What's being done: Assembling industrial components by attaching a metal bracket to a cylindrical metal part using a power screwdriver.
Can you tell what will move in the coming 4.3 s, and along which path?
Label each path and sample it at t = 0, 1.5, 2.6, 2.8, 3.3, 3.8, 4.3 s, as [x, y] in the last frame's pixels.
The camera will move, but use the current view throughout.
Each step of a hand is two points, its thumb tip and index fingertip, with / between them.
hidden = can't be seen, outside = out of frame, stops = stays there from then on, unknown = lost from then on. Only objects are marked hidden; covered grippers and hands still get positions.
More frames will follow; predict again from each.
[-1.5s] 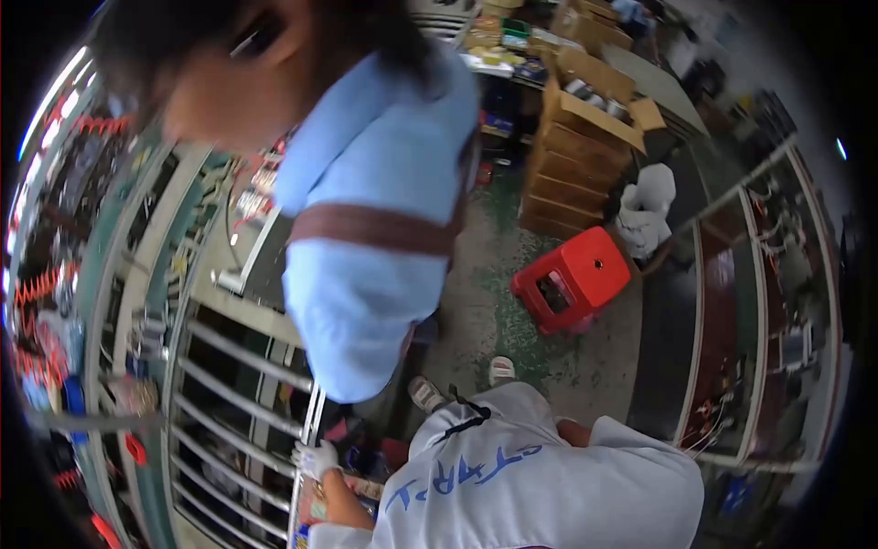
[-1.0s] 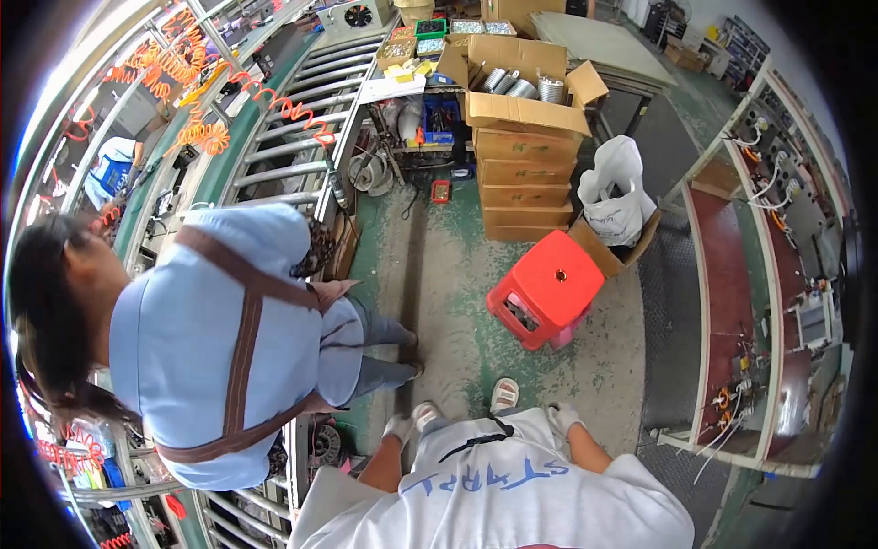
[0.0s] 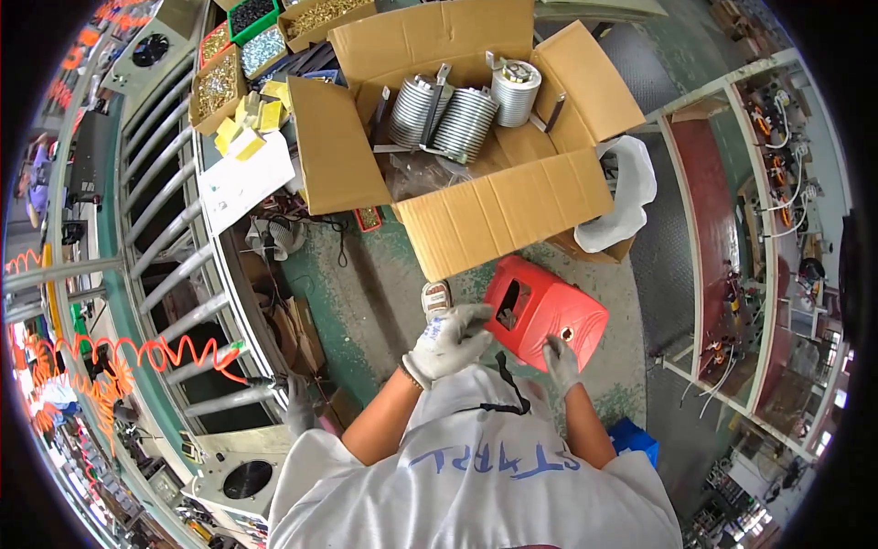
red plastic stool: [546, 316] [616, 250] stops
ribbed metal coil cylinder: [514, 93] [503, 98] [569, 156] [556, 160] [577, 177] [562, 168] [567, 175]
left hand: [485, 337]/[487, 315] [434, 221]/[424, 212] [521, 138]/[473, 112] [565, 149]/[490, 107] [609, 207]/[539, 104] [579, 188]/[533, 123] [561, 198]/[504, 125]
right hand: [546, 345]/[549, 338] [500, 86]/[520, 54] [632, 123]/[592, 93] [623, 139]/[584, 106] [622, 147]/[555, 141] [639, 147]/[583, 131] [644, 171]/[604, 126]

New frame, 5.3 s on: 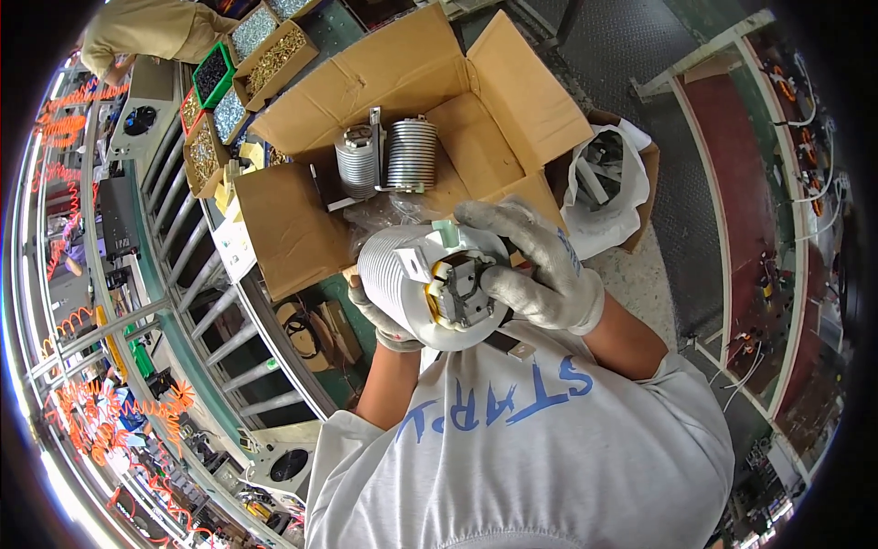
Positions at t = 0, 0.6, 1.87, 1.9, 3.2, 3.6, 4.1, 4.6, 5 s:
ribbed metal coil cylinder: [432, 285] [417, 286] [478, 191] [465, 193] [472, 163] [468, 160] [473, 150] [452, 149] [452, 149]
open cardboard box: [409, 162] [409, 162] [409, 162] [409, 162] [412, 161] [411, 159] [417, 160] [412, 154] [380, 166]
left hand: [351, 277]/[399, 235] [322, 313]/[358, 245] [415, 257]/[432, 270] [423, 258]/[433, 272] [432, 259]/[417, 237] [429, 258]/[415, 242] [321, 289]/[300, 291] [327, 294]/[305, 246] [258, 179]/[256, 169]
right hand: [494, 279]/[471, 208] [514, 284]/[485, 206] [525, 222]/[529, 157] [531, 218]/[537, 153] [465, 157]/[465, 121] [456, 154]/[455, 118] [475, 138]/[476, 104] [444, 268]/[448, 272] [442, 281]/[449, 274]

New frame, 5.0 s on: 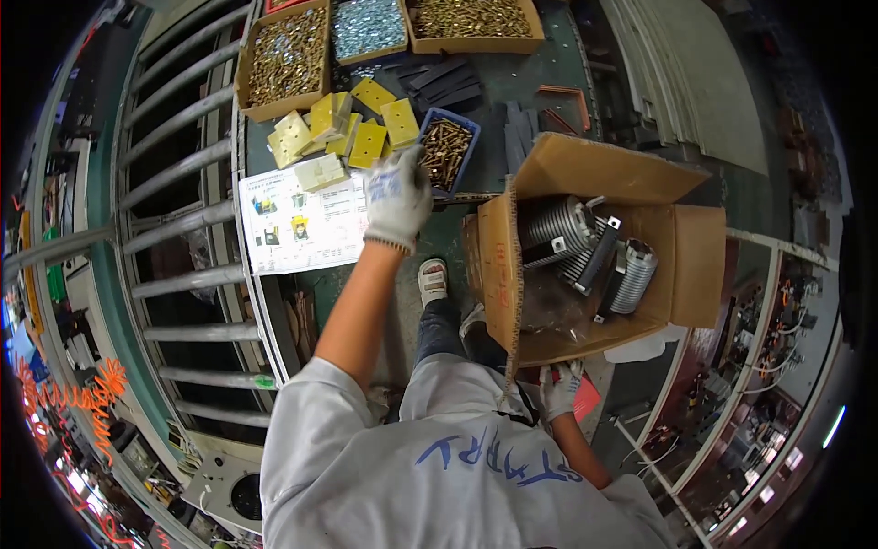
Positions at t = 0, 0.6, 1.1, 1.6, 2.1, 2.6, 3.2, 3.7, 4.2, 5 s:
left hand: [418, 167]/[421, 149] [423, 147]/[427, 143] [429, 130]/[428, 125] [417, 137]/[415, 129] [398, 149]/[392, 140] [419, 133]/[412, 128] [422, 296]/[422, 284] [452, 447]/[448, 442] [520, 475]/[524, 470] [503, 548]/[501, 547]
right hand: [545, 367]/[553, 362] [540, 366]/[548, 359] [537, 364]/[546, 357] [536, 361]/[546, 356] [538, 362]/[546, 358] [538, 361]/[546, 357] [527, 386]/[526, 379] [489, 356]/[487, 349] [457, 468]/[450, 462] outside

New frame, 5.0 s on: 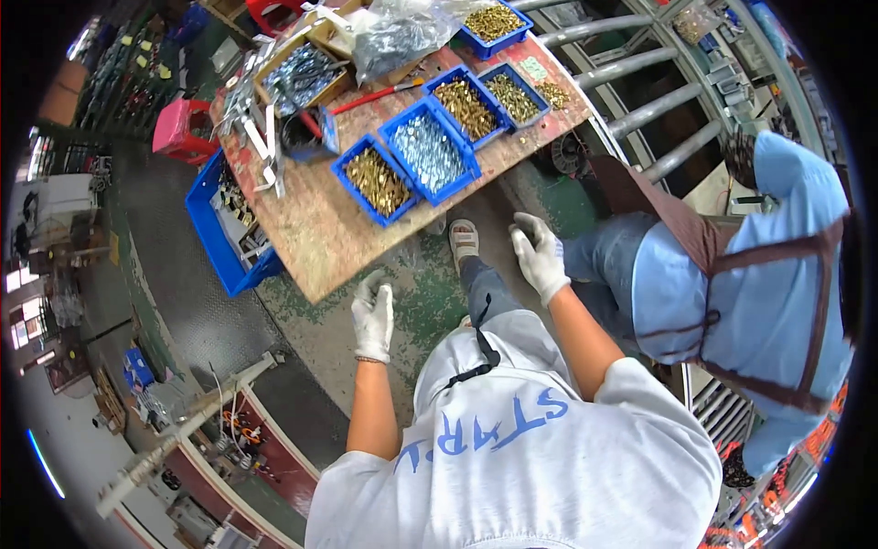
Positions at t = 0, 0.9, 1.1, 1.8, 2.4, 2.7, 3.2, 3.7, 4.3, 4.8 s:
left hand: [385, 287]/[382, 274] [372, 213]/[372, 213] [370, 218]/[369, 216] [357, 202]/[331, 192] [414, 150]/[392, 119] [490, 187]/[492, 151] [579, 418]/[586, 406] [612, 447]/[613, 432] [604, 443]/[602, 432] [603, 388]/[599, 376]
right hand: [516, 234]/[518, 217] [471, 179]/[478, 176] [469, 180]/[476, 176] [538, 150]/[546, 144] [522, 243]/[526, 235] [503, 407]/[498, 408] [568, 548]/outside outside outside outside

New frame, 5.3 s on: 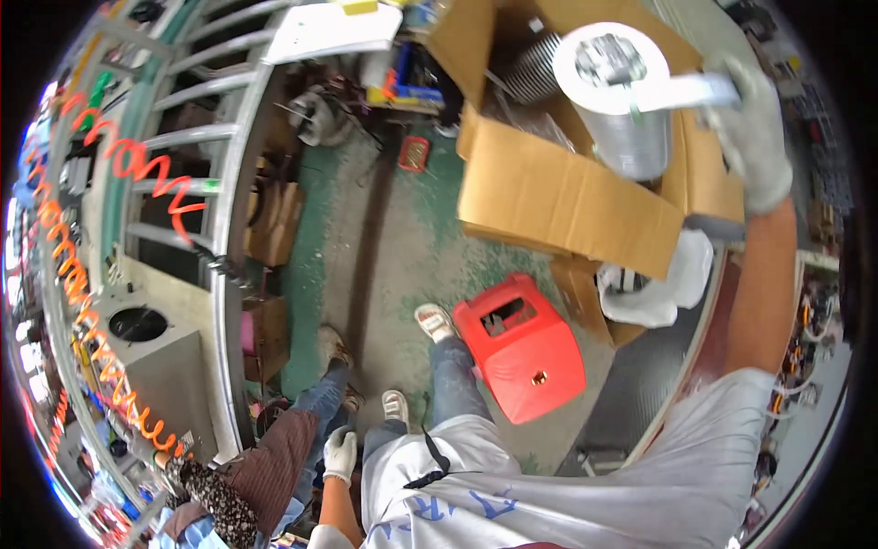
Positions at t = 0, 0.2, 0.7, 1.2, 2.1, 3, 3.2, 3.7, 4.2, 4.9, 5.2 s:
ribbed metal coil cylinder: [617, 96] [569, 154] [361, 452] [402, 471] [575, 453] [500, 546] outside outside outside outside outside
bent metal bracket: hidden hidden hidden hidden [622, 251] [659, 497] outside outside outside outside [665, 546]
left hand: [351, 434]/[348, 428] [351, 406]/[346, 393] [377, 497]/[328, 424] [388, 511]/[381, 448] [583, 451]/[558, 424] outside outside outside outside outside outside
right hand: [706, 100]/[705, 85] [665, 223]/[686, 212] [416, 516]/[435, 517] [465, 531]/[472, 504] [614, 263]/[623, 263] [681, 497]/[699, 477] outside outside outside outside outside

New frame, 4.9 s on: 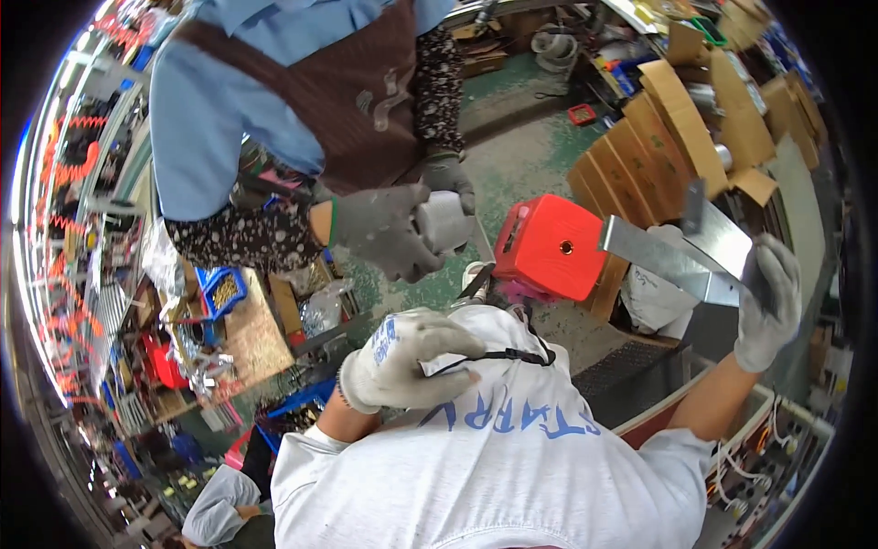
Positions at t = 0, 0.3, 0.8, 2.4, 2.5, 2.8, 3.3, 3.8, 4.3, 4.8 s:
ribbed metal coil cylinder: [439, 222] [439, 222] [482, 169] [626, 270] [623, 273] [619, 274] [571, 336] [315, 426] [226, 387] [207, 359]
bent metal bracket: [693, 258] [725, 268] [724, 279] [678, 275] [677, 275] [677, 277] [654, 342] [599, 343] [421, 359] [322, 362]
left hand: [459, 380]/[467, 353] [424, 311]/[413, 288] [488, 206]/[502, 167] [591, 316]/[597, 224] [591, 317]/[595, 225] [589, 315]/[596, 236] [557, 358]/[545, 289] [352, 407]/[299, 394] [247, 377]/[223, 376] [230, 363]/[226, 348]
right hand: [748, 281]/[763, 248] [778, 277]/[786, 253] [775, 284]/[789, 268] [722, 291]/[717, 248] [717, 296]/[711, 249] [714, 284]/[713, 242] [716, 348]/[716, 304] [632, 274]/[622, 255] [408, 307]/[405, 295] [307, 325]/[313, 314]

